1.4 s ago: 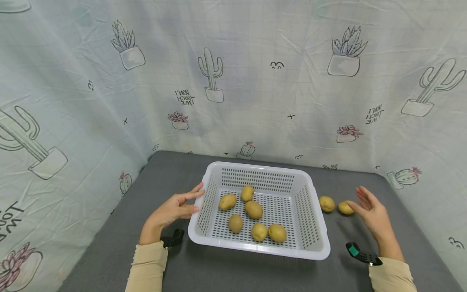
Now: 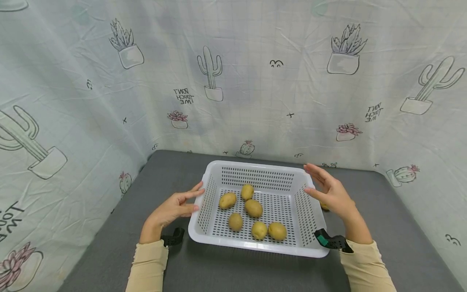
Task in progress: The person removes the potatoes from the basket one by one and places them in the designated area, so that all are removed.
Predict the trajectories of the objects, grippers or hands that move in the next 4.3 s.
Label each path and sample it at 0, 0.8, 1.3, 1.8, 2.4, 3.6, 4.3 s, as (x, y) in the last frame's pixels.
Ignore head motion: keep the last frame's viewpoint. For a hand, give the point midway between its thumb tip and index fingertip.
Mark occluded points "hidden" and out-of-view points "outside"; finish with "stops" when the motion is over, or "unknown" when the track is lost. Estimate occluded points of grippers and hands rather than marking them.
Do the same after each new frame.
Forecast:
large yellow potato: (277, 231) (277, 231) (277, 231) (277, 231) (277, 232) (277, 230) (275, 222)
right hand: (306, 178) (273, 200) (271, 216) (273, 227) (274, 232) (274, 231) (272, 223)

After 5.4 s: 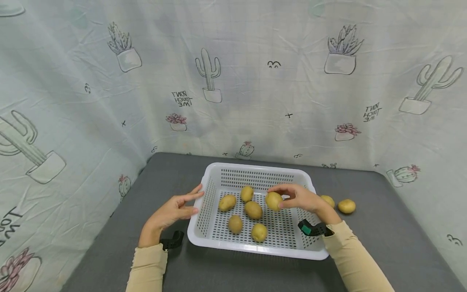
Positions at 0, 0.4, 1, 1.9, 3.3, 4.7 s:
large yellow potato: (274, 201) (278, 192) (289, 183) (331, 180) (365, 208) (364, 209)
right hand: (271, 200) (275, 191) (288, 181) (333, 178) (368, 206) (368, 205)

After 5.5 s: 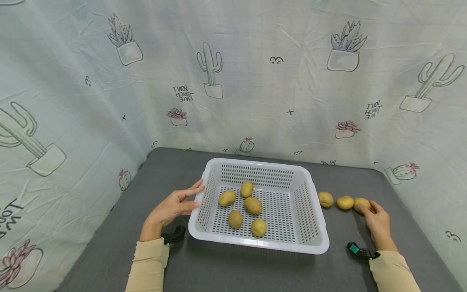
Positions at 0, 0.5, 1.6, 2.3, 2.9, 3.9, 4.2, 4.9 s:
right hand: (368, 202) (368, 202) (377, 199) (347, 158) (291, 161) (250, 198) (249, 203) (248, 205)

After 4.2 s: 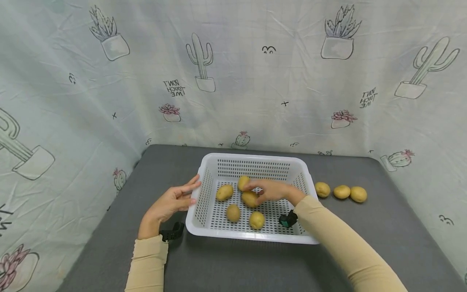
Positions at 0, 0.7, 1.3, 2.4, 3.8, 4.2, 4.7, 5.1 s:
large golden-brown potato: (250, 199) (250, 199) (251, 200) (252, 194) (265, 170) (283, 165) (318, 162) (355, 166)
right hand: (246, 198) (245, 200) (246, 202) (248, 195) (262, 169) (282, 163) (318, 160) (355, 164)

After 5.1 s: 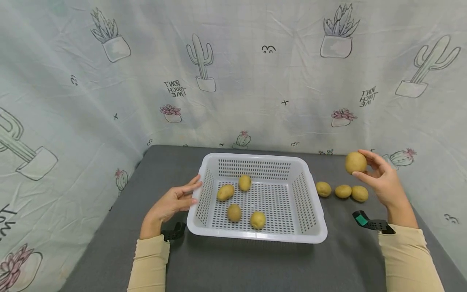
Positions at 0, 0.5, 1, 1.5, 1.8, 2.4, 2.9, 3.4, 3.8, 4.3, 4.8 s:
large golden-brown potato: (356, 164) (377, 184) (383, 195) (377, 197) stops
right hand: (356, 163) (377, 180) (382, 192) (377, 195) (379, 194) (381, 180) (339, 164) (301, 157) (264, 160) (249, 183) (249, 213)

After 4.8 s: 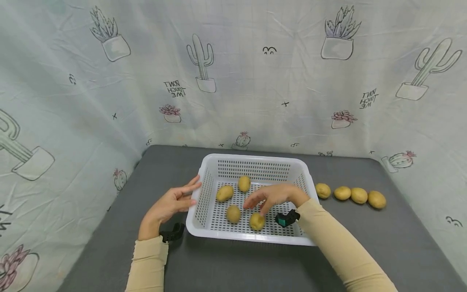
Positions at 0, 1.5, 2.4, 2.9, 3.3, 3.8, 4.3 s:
round bright yellow potato: (257, 221) (254, 220) (254, 199) (259, 186) (265, 177) (287, 169) (323, 172)
right hand: (249, 214) (249, 225) (249, 201) (254, 187) (260, 178) (284, 170) (321, 173)

